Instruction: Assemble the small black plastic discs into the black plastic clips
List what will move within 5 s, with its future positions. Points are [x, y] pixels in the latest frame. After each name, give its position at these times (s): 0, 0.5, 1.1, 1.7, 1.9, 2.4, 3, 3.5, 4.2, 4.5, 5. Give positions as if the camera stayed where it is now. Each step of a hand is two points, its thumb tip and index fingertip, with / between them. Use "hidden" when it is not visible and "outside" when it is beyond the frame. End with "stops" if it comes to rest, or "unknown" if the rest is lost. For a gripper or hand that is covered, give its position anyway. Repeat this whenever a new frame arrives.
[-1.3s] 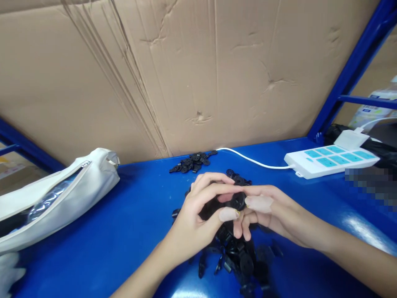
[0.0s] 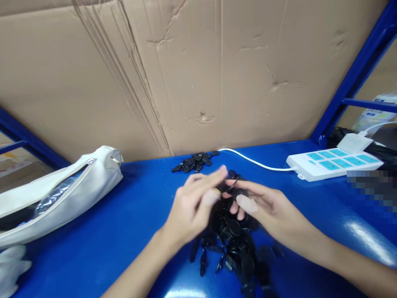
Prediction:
black plastic clip: [177, 169] [176, 171] [244, 202] [243, 210] [248, 213] [245, 201] [239, 192] hidden hidden hidden hidden
black plastic clip: hidden hidden hidden hidden hidden hidden hidden [179, 173] [240, 206] [246, 215] hidden
left hand: [212, 186]/[223, 170] [182, 172]/[181, 168] [246, 217]/[244, 199] [242, 218]/[251, 204] [243, 218]/[253, 203] [234, 213]/[248, 195] [206, 181]/[214, 162] [183, 176]/[183, 174] [246, 217]/[249, 199] [246, 220]/[253, 209] [244, 216]/[253, 212]
right hand: [235, 198]/[222, 184] [243, 194]/[233, 177] [240, 197]/[225, 200] [243, 214]/[224, 206] [248, 220]/[224, 208] [237, 207]/[216, 196] [237, 203]/[226, 172] [246, 196]/[232, 182] [241, 201]/[225, 200] [245, 217]/[224, 201] [245, 213]/[228, 198]

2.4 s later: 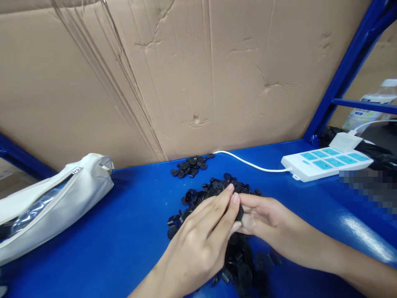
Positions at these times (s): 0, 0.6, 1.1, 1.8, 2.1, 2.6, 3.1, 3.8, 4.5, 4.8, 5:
black plastic clip: [239, 213] [232, 202] hidden hidden hidden hidden hidden hidden hidden hidden hidden
black plastic clip: hidden hidden [173, 180] [234, 217] [241, 226] hidden hidden hidden hidden hidden hidden
black plastic clip: hidden hidden hidden hidden hidden hidden hidden [199, 174] [238, 202] [238, 203] [242, 208]
left hand: [229, 224]/[243, 203] [199, 190]/[207, 168] [177, 182]/[177, 181] [241, 229]/[243, 209] [242, 231]/[248, 219] [240, 227]/[248, 222] [190, 179]/[192, 159] [197, 181]/[199, 178] [229, 219]/[236, 214] [231, 221]/[238, 214] [236, 225]/[242, 213]
right hand: [231, 218]/[209, 207] [232, 213]/[220, 179] [241, 204]/[226, 189] [234, 212]/[218, 210] [240, 228]/[218, 212] [241, 223]/[222, 208] [235, 205]/[224, 171] [236, 197]/[223, 184] [233, 207]/[219, 211] [232, 209]/[219, 211] [236, 223]/[228, 224]

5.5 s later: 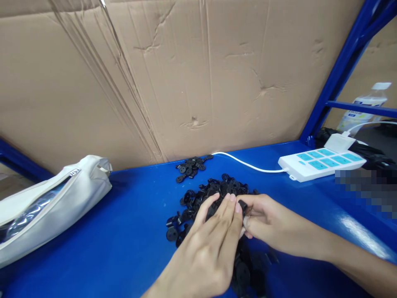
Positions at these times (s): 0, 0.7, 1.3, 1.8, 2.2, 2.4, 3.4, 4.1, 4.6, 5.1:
black plastic clip: hidden hidden hidden [194, 178] [233, 212] [235, 213] hidden hidden hidden hidden
left hand: [232, 232]/[244, 213] [234, 244]/[245, 218] [181, 179]/[182, 170] [196, 184]/[194, 176] [224, 219]/[237, 204] [226, 222]/[239, 206] [230, 227]/[244, 214] [187, 175]/[190, 167] [188, 184]/[194, 174] [184, 191]/[187, 188]
right hand: [240, 227]/[238, 231] [240, 221]/[244, 232] [234, 200]/[226, 174] [239, 193]/[227, 183] [226, 224]/[214, 195] [228, 223]/[217, 195] [236, 226]/[218, 211] [235, 200]/[224, 177] [237, 202]/[224, 196] [239, 204]/[225, 200]

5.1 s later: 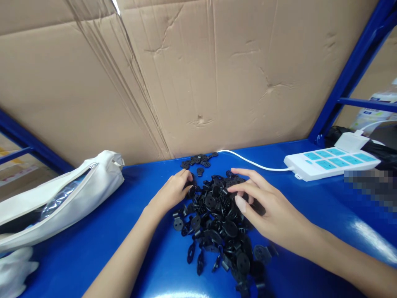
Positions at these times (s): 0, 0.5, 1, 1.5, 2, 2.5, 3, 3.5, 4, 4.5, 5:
black plastic clip: [189, 182] [190, 177] [231, 210] [241, 209] [237, 209] [226, 209] hidden hidden hidden hidden hidden
black plastic clip: hidden hidden hidden hidden hidden hidden hidden [193, 182] [225, 195] [230, 208] [231, 199]
left hand: [189, 185]/[192, 183] [196, 179]/[192, 179] [231, 213]/[231, 218] [245, 224]/[239, 211] [235, 219]/[239, 195] [219, 200]/[231, 182] [191, 180]/[196, 172] [196, 184]/[196, 180] [224, 204]/[226, 187] [228, 217]/[237, 201] [227, 211]/[232, 195]
right hand: [240, 198]/[228, 194] [238, 198]/[225, 193] [232, 218]/[212, 199] [241, 213]/[216, 208] [240, 211]/[219, 196] [226, 208]/[210, 191] [237, 198]/[229, 188] [235, 199]/[236, 208] [232, 196]/[224, 206] [230, 207]/[216, 207] [230, 202]/[216, 186]

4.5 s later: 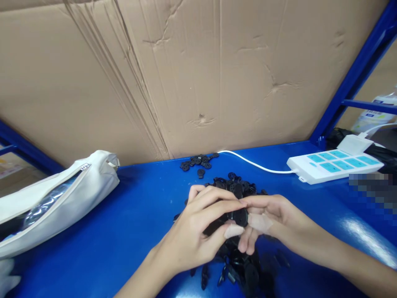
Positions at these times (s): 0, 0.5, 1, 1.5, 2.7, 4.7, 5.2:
black plastic clip: [240, 217] [241, 206] [240, 212] hidden hidden hidden hidden
black plastic clip: [201, 173] [201, 173] [201, 173] [201, 173] [190, 180] hidden hidden
left hand: [238, 226]/[248, 209] [236, 219]/[242, 201] [226, 216]/[240, 207] [196, 178]/[199, 168] [197, 184]/[197, 174] outside unknown
right hand: [242, 216]/[224, 215] [240, 210]/[224, 191] [237, 214]/[221, 197] [247, 204]/[238, 177] [247, 209]/[234, 205] [314, 267]/[277, 223] outside

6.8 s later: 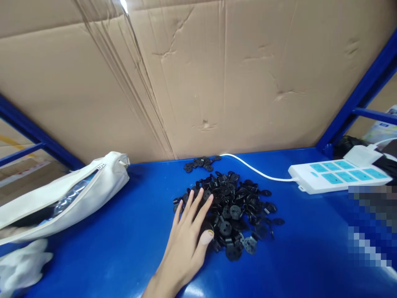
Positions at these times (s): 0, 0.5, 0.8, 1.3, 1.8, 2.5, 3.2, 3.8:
small bunch of black plastic parts: [201, 164] [201, 164] [201, 164] [201, 164] [200, 163] [200, 165] [195, 169] [187, 167]
left hand: [208, 228]/[211, 199] [202, 226]/[206, 200] [227, 251]/[234, 219] [209, 229]/[212, 198] [198, 170]/[197, 160] [201, 170]/[200, 163] [199, 170]/[199, 165] [193, 167]/[192, 163]

